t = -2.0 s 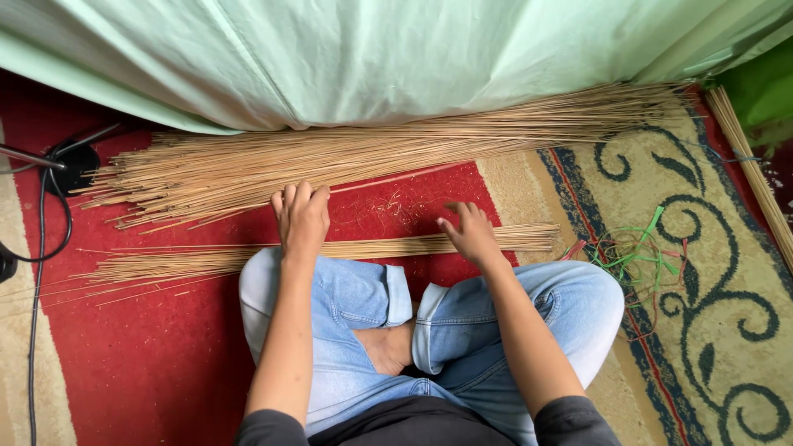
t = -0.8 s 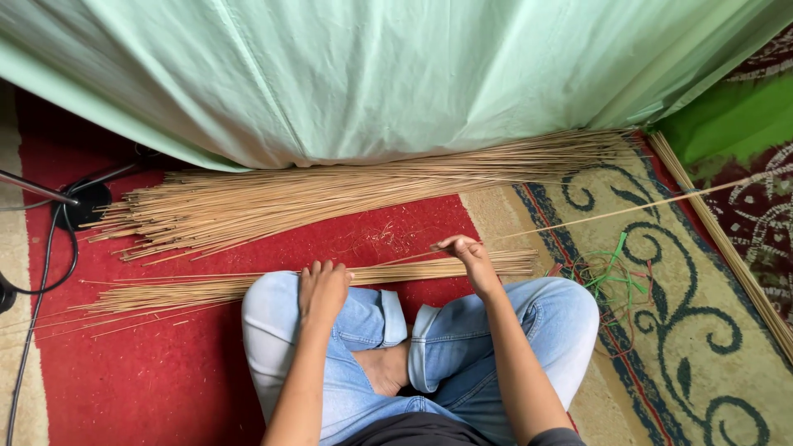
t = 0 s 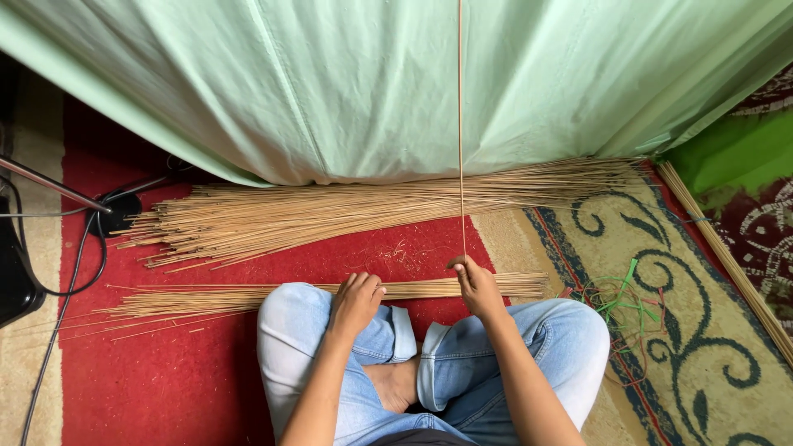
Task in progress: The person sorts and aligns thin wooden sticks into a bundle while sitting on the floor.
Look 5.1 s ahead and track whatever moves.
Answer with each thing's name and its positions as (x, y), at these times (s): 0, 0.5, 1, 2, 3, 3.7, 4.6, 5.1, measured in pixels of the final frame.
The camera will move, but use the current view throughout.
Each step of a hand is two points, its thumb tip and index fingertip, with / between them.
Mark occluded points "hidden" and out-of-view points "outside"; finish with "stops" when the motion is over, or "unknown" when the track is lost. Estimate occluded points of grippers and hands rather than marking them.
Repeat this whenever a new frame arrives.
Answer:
thin wooden stick: (461, 130) (368, 277) (368, 260) (348, 268) (371, 266) (359, 269) (375, 271) (405, 263)
left hand: (383, 290)/(378, 287) (367, 278)/(354, 281) (350, 269)/(338, 279) (346, 273)/(345, 275) (355, 268)/(350, 274) (362, 272)/(348, 279) stops
right hand: (459, 266)/(449, 268) (475, 264)/(478, 263) (498, 251)/(506, 254) (502, 245)/(499, 235) (473, 260)/(478, 263) (478, 263)/(483, 263) stops

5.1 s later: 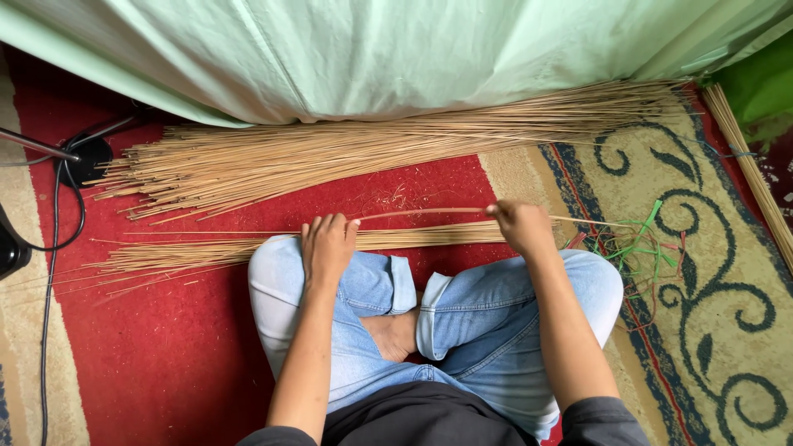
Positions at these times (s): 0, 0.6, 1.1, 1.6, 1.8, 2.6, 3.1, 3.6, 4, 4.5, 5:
thin wooden stick: (403, 212) (409, 216) (377, 213) (361, 216) (364, 208) (388, 207) (353, 220) (367, 220) (432, 197) (349, 214) (341, 227)
right hand: (485, 213)/(488, 216) (480, 215)/(484, 211) (486, 210)/(491, 211) (484, 208)/(487, 206) (504, 199)/(505, 197) (489, 204)/(490, 203) (477, 216)/(480, 212) (486, 206)/(490, 204) (491, 204)/(496, 205) (489, 214)/(489, 212) (474, 218)/(474, 215)

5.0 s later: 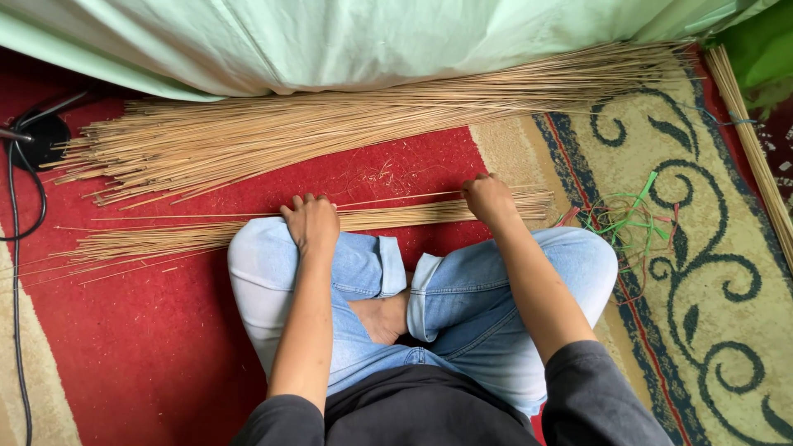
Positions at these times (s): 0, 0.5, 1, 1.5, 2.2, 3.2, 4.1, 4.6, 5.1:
thin wooden stick: hidden hidden hidden (353, 156) (350, 183) (477, 159) (470, 182) (553, 158) (581, 156)
left hand: (331, 205)/(322, 207) (351, 210)/(341, 199) (380, 221)/(364, 199) (314, 176)/(303, 157) (321, 190)/(321, 187) (332, 198)/(324, 195) (335, 202)/(333, 203) (328, 201)/(324, 203) (340, 213)/(334, 204)
right hand: (464, 194)/(465, 191) (461, 204)/(466, 193) (468, 217)/(461, 195) (443, 204)/(446, 191) (446, 176)/(453, 138) (459, 161)/(462, 161) (448, 185)/(447, 182) (460, 186)/(469, 194) (457, 184)/(448, 181)

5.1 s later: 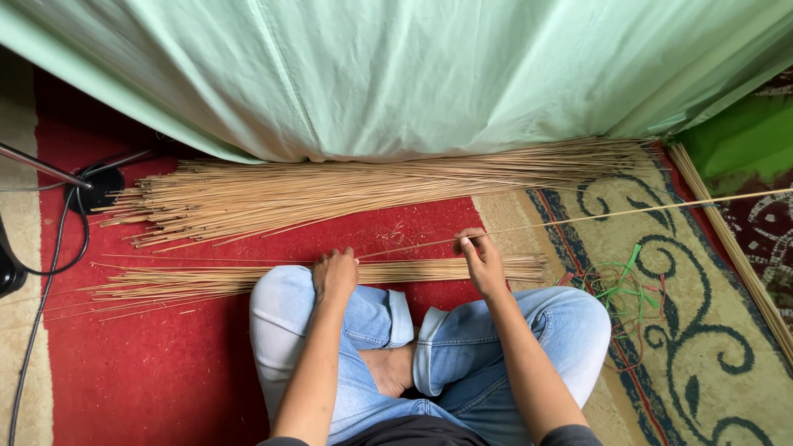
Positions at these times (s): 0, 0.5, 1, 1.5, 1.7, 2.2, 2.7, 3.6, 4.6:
thin wooden stick: (570, 221) (571, 171) (599, 191) (313, 223) (324, 267) (318, 269) (296, 264) (289, 263) (298, 268)
left hand: (355, 263)/(350, 255) (379, 269)/(382, 269) (382, 269)/(376, 256) (372, 255)/(364, 243) (351, 253)/(335, 236) (362, 268)/(338, 275) (355, 258)/(337, 266) (345, 258)/(338, 263) (348, 262)/(342, 265)
right hand: (464, 238)/(456, 236) (421, 261)/(424, 245) (461, 236)/(450, 234) (462, 242)/(456, 236) (470, 250)/(467, 248) (473, 254)/(479, 255) (458, 255)/(465, 259) (464, 244)/(471, 253) (451, 250)/(459, 254)

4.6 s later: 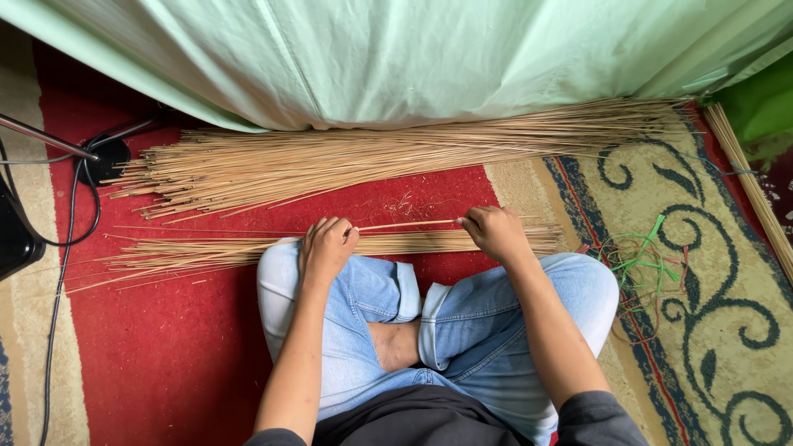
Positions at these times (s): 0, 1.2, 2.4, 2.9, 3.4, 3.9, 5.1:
thin wooden stick: (304, 238) (304, 239) (304, 238) (302, 230) (377, 208) (419, 218) (410, 223)
left hand: (354, 232)/(348, 235) (351, 233)/(346, 237) (357, 231)/(347, 236) (354, 228)/(349, 231) (338, 224)/(336, 222) (345, 226)/(346, 227) (365, 229)/(352, 231)
right hand: (460, 219)/(469, 224) (464, 222)/(471, 227) (468, 220)/(476, 225) (460, 227)/(467, 231) (484, 211)/(492, 214) (464, 226)/(469, 227) (467, 225)/(470, 227)

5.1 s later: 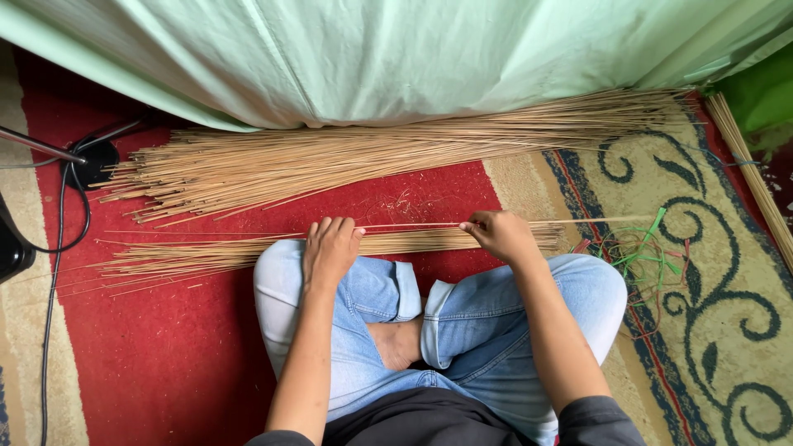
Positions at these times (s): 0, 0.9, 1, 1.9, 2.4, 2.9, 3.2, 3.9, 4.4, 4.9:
thin wooden stick: (409, 224) (527, 219) (513, 217) (406, 216) (392, 216) (364, 226) (351, 220) (346, 224) (341, 221) (339, 224)
left hand: (363, 231)/(350, 234) (359, 227)/(344, 234) (353, 222)/(338, 230) (355, 220)/(344, 228) (350, 222)/(346, 227) (362, 229)/(353, 234) (352, 222)/(344, 228) stops
right hand: (466, 225)/(470, 227) (471, 223)/(472, 218) (472, 219)/(474, 215) (474, 216)/(475, 213) (479, 217)/(480, 215) (468, 217)/(470, 217) (478, 215)/(481, 215) (474, 216)/(477, 209) (472, 214)/(475, 217) (469, 218)/(472, 220)

